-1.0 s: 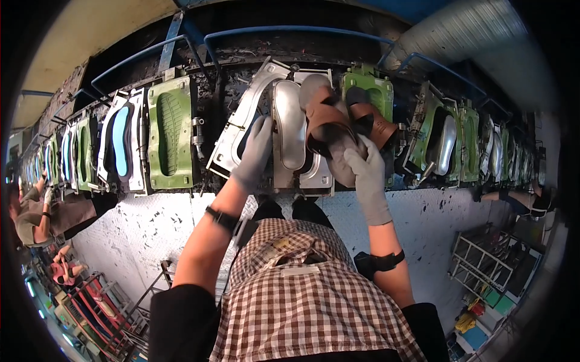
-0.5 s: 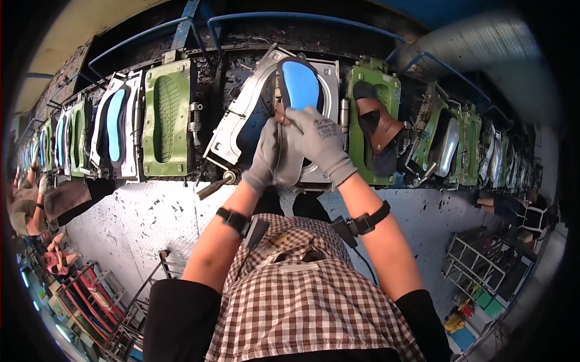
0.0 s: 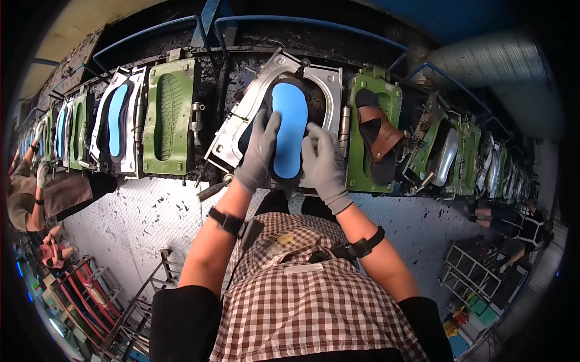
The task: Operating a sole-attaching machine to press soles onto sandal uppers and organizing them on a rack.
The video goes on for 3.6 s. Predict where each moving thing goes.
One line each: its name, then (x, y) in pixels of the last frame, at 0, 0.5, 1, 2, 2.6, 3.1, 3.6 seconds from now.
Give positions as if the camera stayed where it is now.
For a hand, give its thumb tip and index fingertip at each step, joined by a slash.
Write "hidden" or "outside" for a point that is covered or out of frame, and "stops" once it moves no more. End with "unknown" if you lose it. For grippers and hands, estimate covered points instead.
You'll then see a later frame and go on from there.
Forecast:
brown sandal upper with blue insole: (288, 129) (302, 128) (309, 119) stops
brown sandal upper with blue insole: (377, 136) (377, 136) (377, 136) (473, 129) (432, 160) (433, 164) (440, 146)
left hand: (298, 152)/(282, 119) (305, 104)/(289, 81) (348, 142)/(325, 106) (439, 156)/(432, 151) (429, 197)/(426, 191) (438, 152)/(428, 138) (445, 150)/(431, 136)
right hand: (296, 145)/(302, 131) (309, 135)/(317, 123) (366, 140)/(370, 121) (468, 154)/(471, 147) (436, 193)/(435, 188) (438, 167)/(443, 154) (450, 155)/(451, 141)

